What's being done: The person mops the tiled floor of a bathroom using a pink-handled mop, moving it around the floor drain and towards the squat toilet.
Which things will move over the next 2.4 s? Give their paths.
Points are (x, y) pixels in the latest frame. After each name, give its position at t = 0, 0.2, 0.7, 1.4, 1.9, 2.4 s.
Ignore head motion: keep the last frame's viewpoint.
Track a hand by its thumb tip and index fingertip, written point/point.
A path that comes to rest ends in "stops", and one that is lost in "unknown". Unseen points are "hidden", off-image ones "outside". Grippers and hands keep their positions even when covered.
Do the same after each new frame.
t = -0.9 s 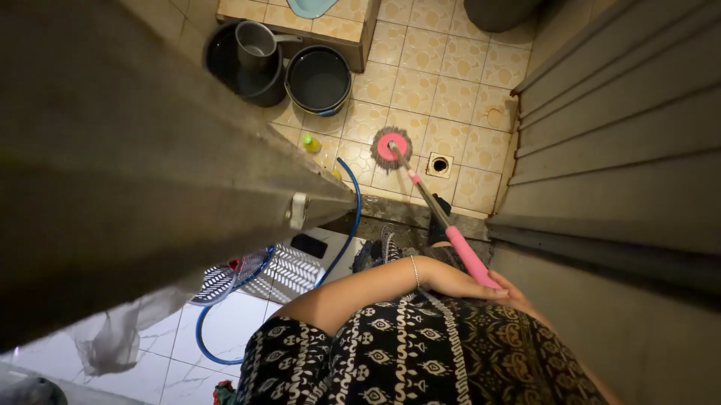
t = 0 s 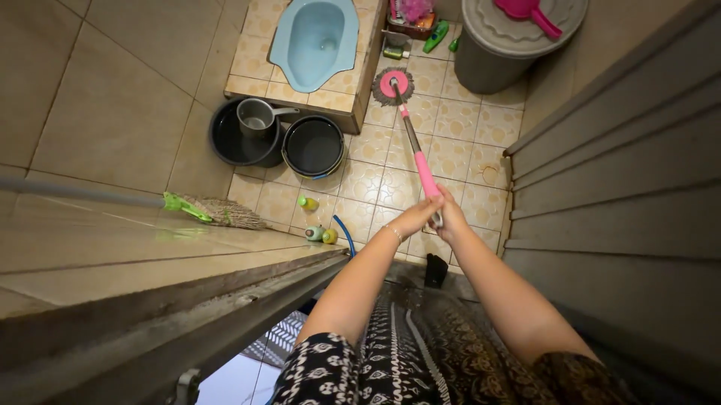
pink-handled spin mop: (410, 132) (424, 180) (446, 268) (458, 135) (467, 191) (488, 283)
left hand: (441, 199)/(444, 205) (449, 257)/(456, 270) (462, 403)/(468, 379) (466, 195)/(473, 200) (481, 275)/(482, 280) outside
right hand: (435, 196)/(437, 184) (447, 254)/(450, 236) (475, 380)/(480, 346) (462, 192)/(468, 177) (477, 268)/(480, 247) (506, 388)/(507, 365)

